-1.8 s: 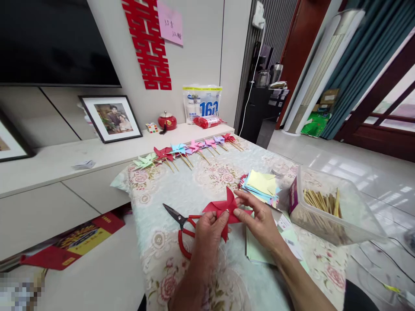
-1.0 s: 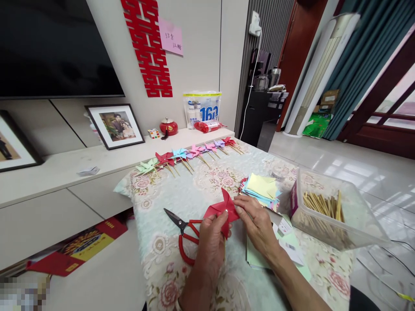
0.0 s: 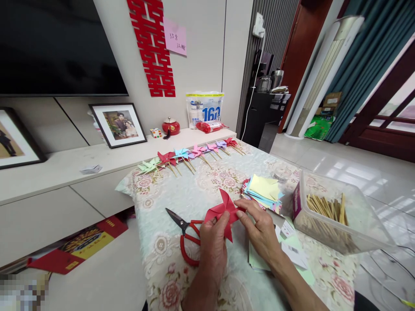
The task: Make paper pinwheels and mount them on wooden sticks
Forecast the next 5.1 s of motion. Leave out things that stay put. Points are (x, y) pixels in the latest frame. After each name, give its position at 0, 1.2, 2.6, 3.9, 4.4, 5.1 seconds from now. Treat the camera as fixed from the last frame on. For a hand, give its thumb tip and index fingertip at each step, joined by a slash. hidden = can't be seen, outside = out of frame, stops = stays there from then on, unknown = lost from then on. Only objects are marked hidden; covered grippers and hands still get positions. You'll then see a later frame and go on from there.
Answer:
red paper pinwheel on a wooden stick: (225, 211) (229, 216) (223, 211) (219, 197) (218, 196) (216, 199)
right hand: (239, 211)/(233, 204) (240, 213)/(236, 212) (232, 219)/(233, 221) (221, 230)/(227, 240) (221, 228)/(227, 238) (225, 229)/(233, 238)

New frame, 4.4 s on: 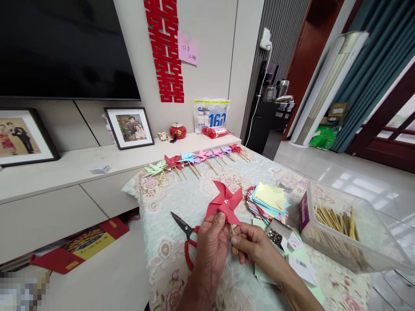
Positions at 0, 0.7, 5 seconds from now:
left hand: (226, 212)/(224, 215) (209, 208)/(211, 204) unknown

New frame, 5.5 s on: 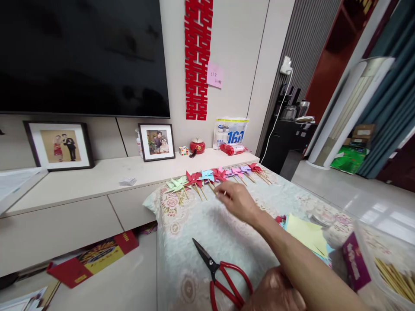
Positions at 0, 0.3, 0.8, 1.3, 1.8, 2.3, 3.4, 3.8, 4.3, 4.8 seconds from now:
yellow paper square with slits: (307, 234) (307, 234) (307, 234) (307, 234) (307, 234) (299, 226) (303, 226) (306, 229) stops
right hand: (220, 195)/(214, 195) outside (362, 293)/(351, 284) (364, 295)/(352, 286) (316, 243)/(306, 237) (304, 240)/(299, 235) (315, 236)/(309, 236) (325, 232)/(317, 230) (328, 227)/(322, 229) (333, 229)/(327, 231)

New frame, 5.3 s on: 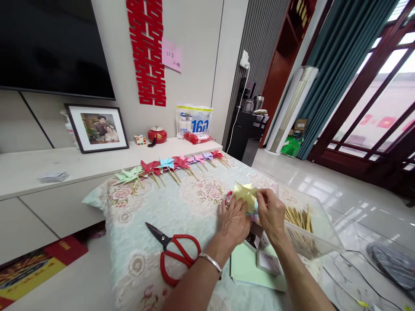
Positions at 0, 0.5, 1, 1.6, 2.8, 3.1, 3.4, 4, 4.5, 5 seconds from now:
yellow paper square with slits: (245, 195) (260, 199) outside outside outside outside outside outside outside outside
left hand: (250, 215)/(249, 202) (240, 237)/(238, 217) outside/(194, 278) outside outside outside outside outside outside outside
right hand: (259, 191)/(256, 194) (273, 202)/(271, 204) outside outside outside/(228, 293) outside/(226, 292) outside/(226, 294) outside/(227, 302) outside/(224, 310) outside

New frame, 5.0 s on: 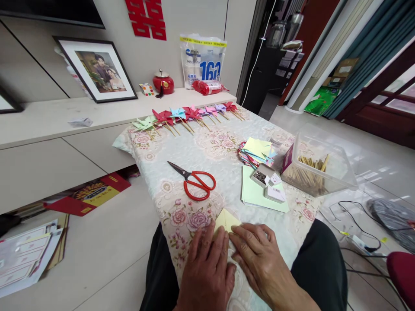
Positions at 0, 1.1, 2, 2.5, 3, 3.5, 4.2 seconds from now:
yellow paper square with slits: (226, 221) (227, 223) (229, 225) (233, 221) (230, 230) (234, 237) (236, 240)
left hand: (235, 259)/(232, 236) (228, 258)/(229, 239) (226, 247)/(229, 230) (225, 257)/(229, 246) (231, 229)/(229, 223) (234, 237)/(235, 229) (238, 234)/(237, 239)
right hand: (236, 249)/(228, 235) (249, 237)/(239, 227) (246, 245)/(237, 236) (246, 237)/(242, 232) (247, 255)/(241, 251) (243, 226)/(246, 238) (242, 223)/(243, 235)

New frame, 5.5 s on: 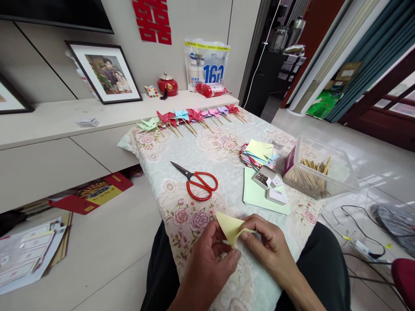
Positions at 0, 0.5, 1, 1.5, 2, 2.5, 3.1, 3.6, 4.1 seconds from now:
yellow paper square with slits: (231, 228) (230, 228) (228, 232) (229, 228) (226, 225) (231, 227) (226, 227) (225, 224) (212, 221)
left hand: (240, 247)/(236, 228) (233, 234)/(230, 229) (220, 233)/(223, 218) (220, 234)/(229, 230) (223, 249)/(232, 239) (220, 251)/(229, 237) (220, 235)/(227, 230) (211, 232)/(225, 219) (206, 224)/(209, 220)
right hand: (242, 232)/(239, 239) (242, 229)/(239, 216) (238, 225)/(231, 216) (241, 223)/(232, 217) (240, 242)/(230, 230) (241, 254)/(234, 236) (242, 235)/(230, 225) (239, 229)/(227, 226) (225, 203)/(223, 213)

